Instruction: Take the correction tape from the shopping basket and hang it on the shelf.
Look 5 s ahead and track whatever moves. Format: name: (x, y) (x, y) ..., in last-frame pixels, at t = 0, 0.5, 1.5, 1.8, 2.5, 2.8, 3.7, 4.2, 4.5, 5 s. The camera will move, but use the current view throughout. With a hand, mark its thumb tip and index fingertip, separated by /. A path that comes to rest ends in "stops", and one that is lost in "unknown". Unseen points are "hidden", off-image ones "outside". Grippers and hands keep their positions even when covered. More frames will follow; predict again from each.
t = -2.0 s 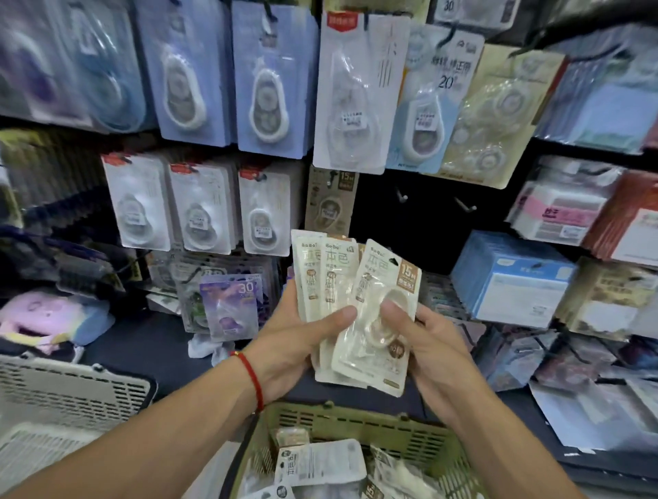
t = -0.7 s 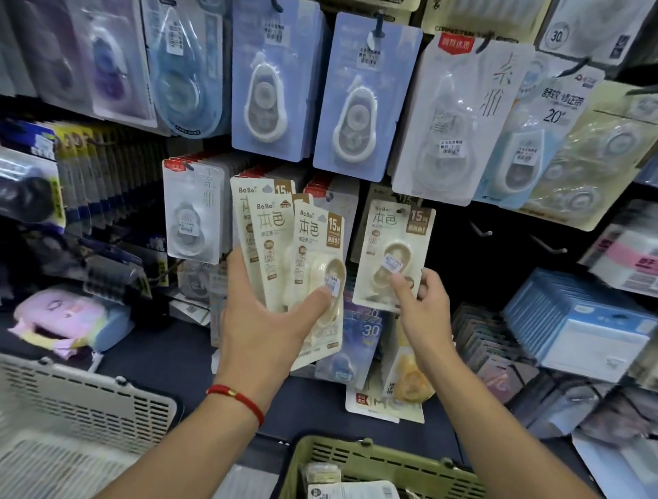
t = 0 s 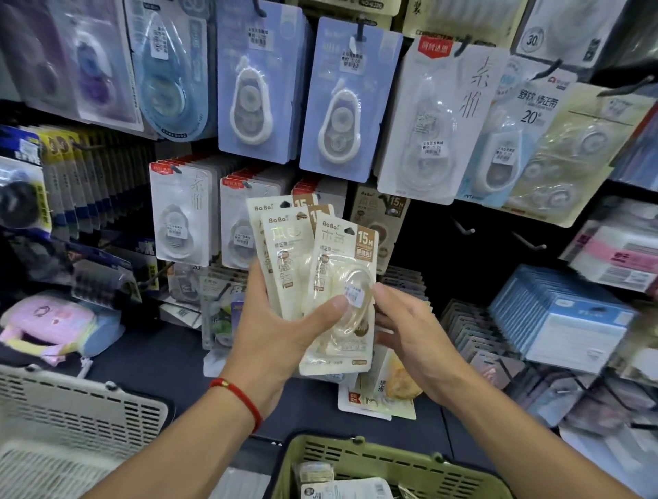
cream 15M correction tape pack: (340, 295) (400, 268) (378, 225) (374, 219) (374, 219) (374, 219) hidden hidden hidden hidden
cream 15M correction tape pack: (289, 259) (299, 285) (313, 282) (334, 293) (389, 264) (382, 263) (387, 199) (387, 199) hidden hidden
cream 15M correction tape pack: (261, 245) (252, 252) (273, 250) (289, 261) (293, 267) (295, 263) (384, 275) (383, 264) (375, 237) (371, 223)
left hand: (348, 308)/(300, 254) (317, 290)/(286, 258) (328, 296)/(293, 252) (348, 303)/(311, 261) (305, 284)/(290, 257) (305, 287)/(290, 256) (377, 313)/(360, 283) (355, 314)/(354, 268) (329, 314)/(333, 257) (318, 316)/(328, 260)
right hand: (367, 285)/(344, 291) (402, 268)/(406, 262) (376, 241)/(391, 263) (367, 288)/(351, 291) (395, 268)/(405, 263) (387, 267)/(397, 268) (393, 292)/(394, 280) (393, 261)/(393, 261) (383, 242)/(395, 240) (372, 272)/(362, 235)

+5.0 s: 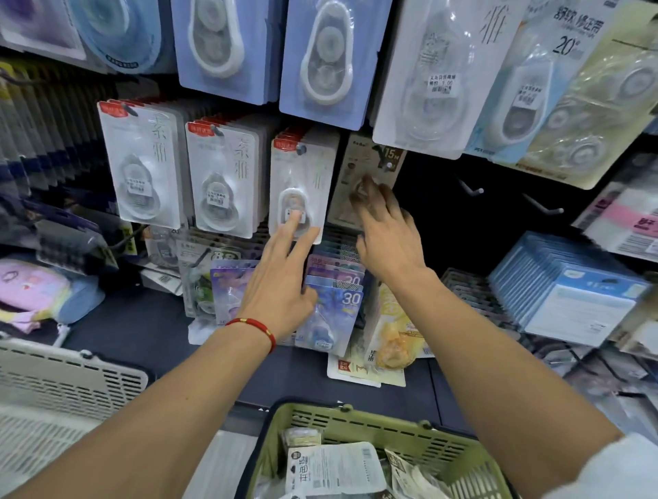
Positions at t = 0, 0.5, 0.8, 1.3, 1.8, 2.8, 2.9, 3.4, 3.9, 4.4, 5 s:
cream 15M correction tape pack: hidden hidden hidden hidden hidden hidden hidden hidden outside (457, 409) (410, 239)
cream 15M correction tape pack: (335, 469) (335, 469) (335, 469) (335, 469) (335, 469) (339, 465) (346, 464) (362, 483) (332, 474) (369, 392) (319, 266)
cream 15M correction tape pack: hidden outside outside outside outside (288, 490) (279, 480) outside outside (364, 426) (288, 244)
cream 15M correction tape pack: hidden outside outside outside outside (240, 490) (230, 479) outside (286, 488) (336, 390) (258, 230)
left hand: (304, 284)/(315, 223) (303, 389)/(322, 372) outside outside (272, 434)/(271, 438) (264, 471)/(249, 436) (251, 463)/(244, 435) (340, 484)/(338, 459) (326, 487)/(309, 455) (392, 413)/(352, 357) (332, 289)/(286, 234)
right hand: (365, 238)/(356, 197) (361, 359)/(355, 352) outside outside outside outside/(351, 460) (386, 483)/(370, 459) (400, 493)/outside outside (452, 400)/(431, 374) (409, 238)/(409, 223)

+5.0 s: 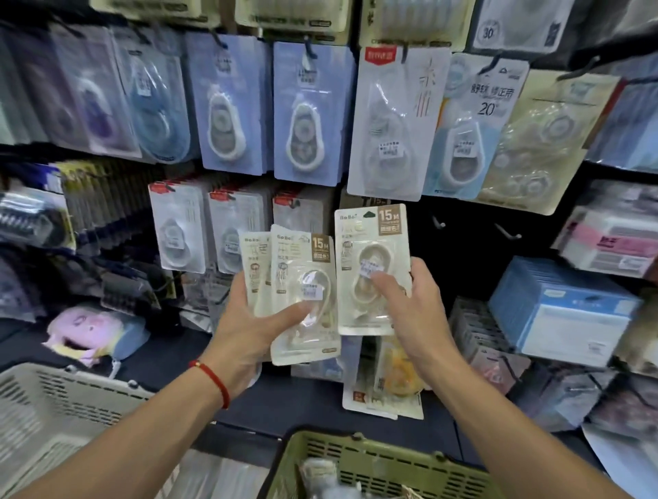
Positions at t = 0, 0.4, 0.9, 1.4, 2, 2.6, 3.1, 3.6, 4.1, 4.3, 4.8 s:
cream 15M correction tape pack: (372, 270) (365, 264) (360, 236) (352, 233) (352, 233) hidden hidden hidden hidden hidden hidden
cream 15M correction tape pack: (304, 295) (288, 283) (286, 281) (299, 285) (362, 263) (361, 236) (355, 231) (355, 231) hidden hidden hidden
cream 15M correction tape pack: (264, 278) (247, 270) (248, 269) (258, 272) (285, 286) (286, 288) (308, 290) (361, 273) (359, 253) (365, 263) (361, 234)
cream 15M correction tape pack: (250, 270) (230, 259) (232, 258) (243, 264) (240, 263) (245, 263) (261, 266) (286, 290) (281, 287) (283, 287) (308, 284)
left hand: (312, 313)/(281, 272) (294, 299)/(259, 260) (298, 298)/(258, 257) (310, 300)/(272, 262) (292, 295)/(260, 265) (298, 297)/(267, 262) (322, 302)/(283, 266) (308, 310)/(280, 268) (293, 305)/(275, 267) (293, 306)/(276, 271) (317, 309)/(296, 269)
right hand: (374, 269)/(378, 256) (368, 257)/(374, 250) (359, 243)/(377, 250) (311, 289)/(315, 282) (369, 264)/(380, 259) (365, 270)/(375, 270) (320, 295)/(327, 296) (370, 274)/(375, 267) (366, 252)/(383, 255) (373, 260)/(390, 264) (353, 276)/(353, 287)

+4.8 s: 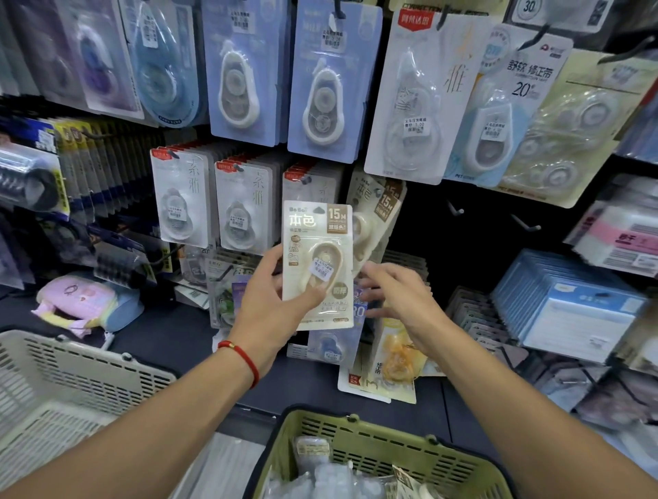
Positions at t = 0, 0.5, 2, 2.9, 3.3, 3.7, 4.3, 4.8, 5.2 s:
cream 15M correction tape pack: (318, 264) (375, 245) (371, 223) (370, 215) (370, 215) (370, 215) (370, 215) (370, 215) hidden
cream 15M correction tape pack: hidden hidden outside outside (434, 432) (379, 388) (388, 270) (380, 243) (382, 218)
cream 15M correction tape pack: hidden hidden outside (429, 495) (372, 457) (351, 382) (315, 265) (273, 234) (324, 248)
left hand: (326, 291)/(306, 248) (344, 302)/(326, 247) (345, 303)/(358, 257) outside/(367, 468) (379, 449)/(364, 412) (385, 388)/(377, 358) (332, 282)/(318, 246) (288, 254)/(269, 221) (324, 268)/(303, 243)
right hand: (363, 259)/(361, 270) (380, 250)/(383, 246) (426, 344)/(415, 335) (450, 485)/(436, 489) (428, 447)/(425, 425) (389, 398)/(388, 351) (386, 279)/(401, 264) (381, 244)/(397, 232) (357, 267)/(358, 251)

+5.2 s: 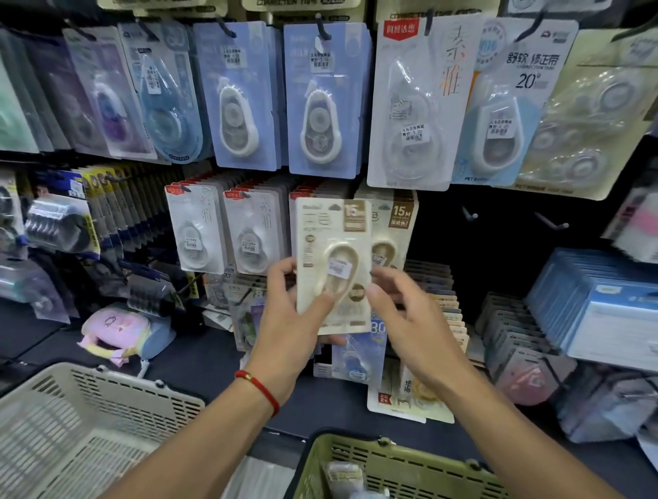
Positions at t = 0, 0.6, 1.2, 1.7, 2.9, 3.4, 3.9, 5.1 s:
cream 15M correction tape pack: (333, 266) (378, 262) (376, 242) (375, 222) stops
bunch of clear correction tape multipacks: hidden hidden hidden outside (307, 486) outside outside outside
left hand: (333, 288)/(310, 264) (368, 293)/(343, 251) (361, 323)/(370, 263) (330, 452)/(354, 430) outside/(301, 486) outside outside outside/(320, 490)
right hand: (367, 285)/(367, 267) (402, 283)/(413, 264) (396, 322)/(387, 270) (463, 488)/(456, 475) outside outside outside outside

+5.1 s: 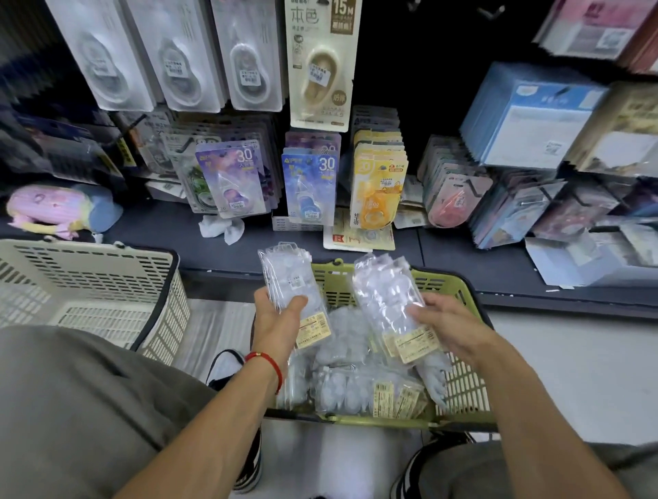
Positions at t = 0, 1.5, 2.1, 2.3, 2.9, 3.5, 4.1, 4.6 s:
clear correction tape multipack: (396, 309) (419, 20) outside outside outside outside hidden hidden
clear correction tape multipack: hidden (306, 96) (349, 92) (363, 93) (417, 80) (422, 73) (404, 46) (404, 46)
clear correction tape multipack: hidden hidden hidden hidden (339, 103) (337, 100) (337, 103) (364, 100)
bunch of clear correction tape multipacks: (295, 295) (275, 63) (313, 61) (321, 65) (309, 70) (305, 69) (305, 70) (316, 73)
left hand: (301, 294)/(286, 287) (312, 92)/(266, 73) (353, 95)/(314, 70) (365, 100)/(326, 79) (355, 85)/(307, 77) (345, 87)/(301, 76) (345, 89)/(302, 78) (351, 78)/(302, 78)
right hand: (404, 311)/(399, 308) (426, 81)/(420, 97) (412, 89)/(401, 92) (377, 101)/(382, 95) (423, 92)/(431, 89) (433, 81)/(439, 80) (412, 113)/(421, 105) (365, 117)/(370, 115)

